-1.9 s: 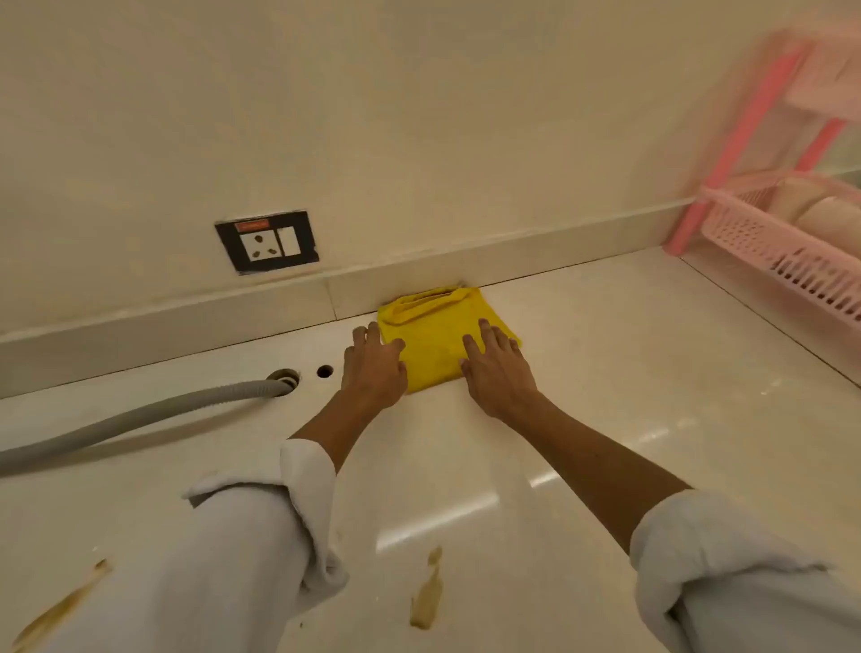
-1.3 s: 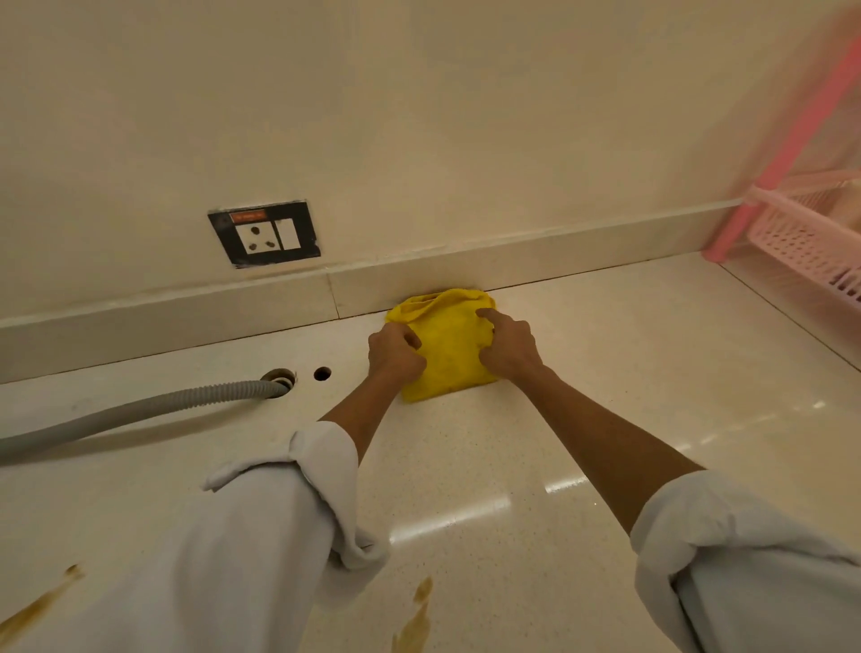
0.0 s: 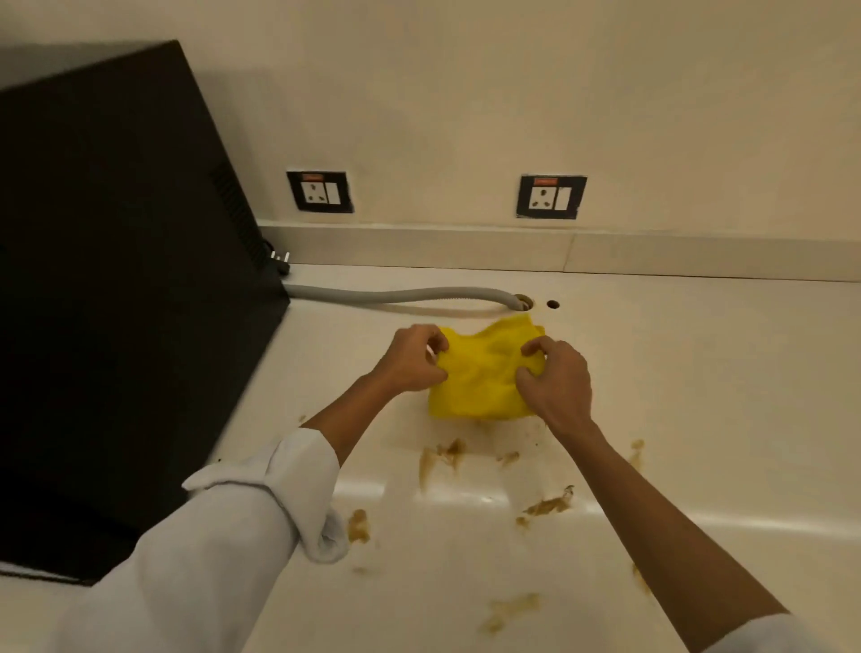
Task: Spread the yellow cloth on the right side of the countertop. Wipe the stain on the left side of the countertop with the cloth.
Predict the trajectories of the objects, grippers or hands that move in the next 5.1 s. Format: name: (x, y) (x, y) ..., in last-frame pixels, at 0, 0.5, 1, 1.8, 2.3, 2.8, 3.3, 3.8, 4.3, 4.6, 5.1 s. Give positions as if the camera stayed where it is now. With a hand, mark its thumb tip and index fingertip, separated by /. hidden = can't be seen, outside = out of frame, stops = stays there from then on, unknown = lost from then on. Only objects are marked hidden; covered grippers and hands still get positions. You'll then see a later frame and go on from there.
yellow cloth: (486, 372) (485, 403) (492, 400) (386, 377) (308, 440) (392, 504) (424, 431) (347, 433) (331, 533) (417, 579) (542, 497)
left hand: (443, 375)/(445, 351) (314, 414)/(295, 391) (294, 479)/(261, 420) (281, 473)/(248, 411) (259, 472)/(229, 415) (271, 483)/(253, 425) (269, 480)/(255, 420) (270, 489)/(260, 420) (275, 500)/(270, 432) (313, 532)/(306, 453) (345, 531)/(320, 461)
right hand: (522, 373)/(524, 352) (461, 394)/(469, 369) (446, 389)/(473, 359) (336, 371)/(366, 340) (248, 441)/(285, 398) (337, 484)/(379, 439) (374, 410)/(414, 381) (291, 420)/(336, 384) (271, 517)/(316, 462) (354, 549)/(404, 493) (482, 473)/(521, 434)

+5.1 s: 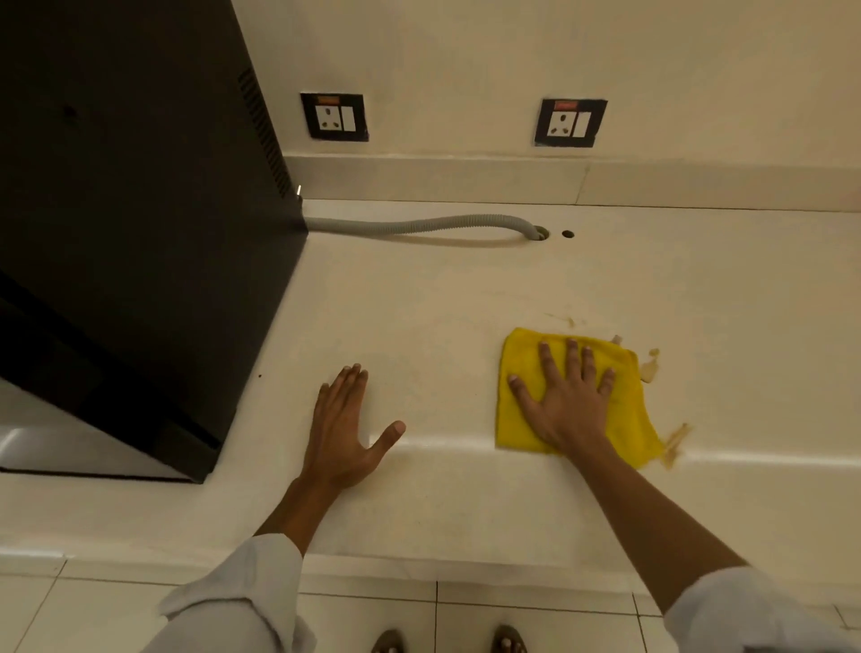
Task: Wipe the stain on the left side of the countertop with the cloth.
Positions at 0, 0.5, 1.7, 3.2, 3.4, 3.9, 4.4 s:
yellow cloth: (572, 396) (504, 352) (504, 428) (572, 476) (653, 465) (677, 353) (542, 305)
left hand: (398, 423)/(362, 370) (413, 430)/(369, 368) (358, 485)/(316, 413) (428, 468)/(384, 394) (501, 447)/(452, 377) (518, 388)/(462, 337) (515, 385)/(461, 331)
right hand: (516, 377)/(549, 345) (450, 339)/(482, 309) (442, 415)/(478, 374) (505, 453)/(546, 407) (588, 435)/(629, 399) (624, 330)/(653, 307) (497, 295)/(518, 267)

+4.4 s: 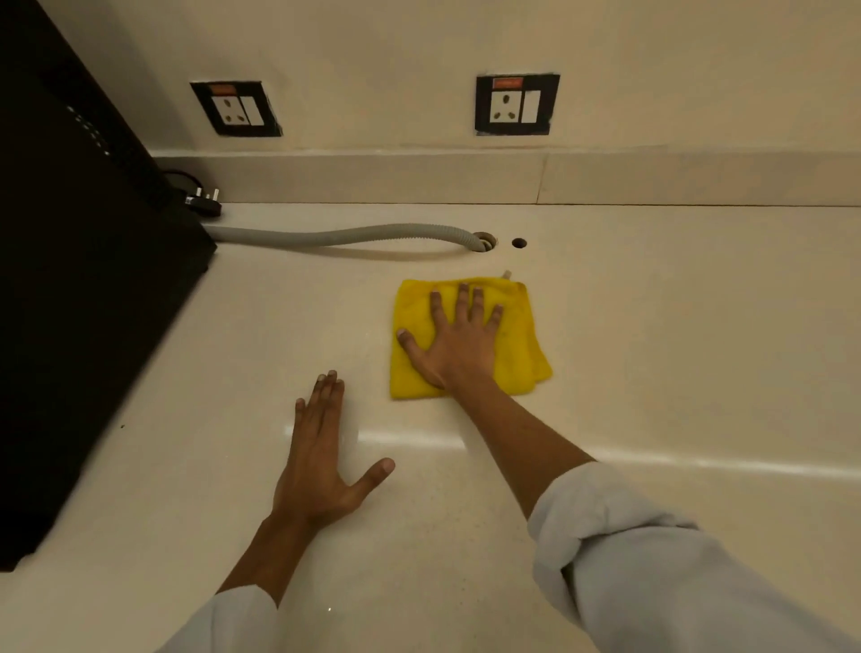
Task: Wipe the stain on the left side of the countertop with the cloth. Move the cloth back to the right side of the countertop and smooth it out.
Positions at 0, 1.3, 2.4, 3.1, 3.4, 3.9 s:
yellow cloth: (467, 338) (668, 505) (703, 290) (669, 244) (677, 247) (677, 247)
left hand: (392, 457)/(343, 381) (582, 483)/(574, 470) (651, 281)/(657, 257) (691, 275)/(622, 239) (682, 297)/(626, 246) (605, 295)/(601, 287)
right hand: (404, 329)/(441, 290) (623, 464)/(640, 417) (774, 272)/(774, 239) (690, 263)/(691, 245) (702, 269)/(703, 246) (713, 293)/(708, 271)

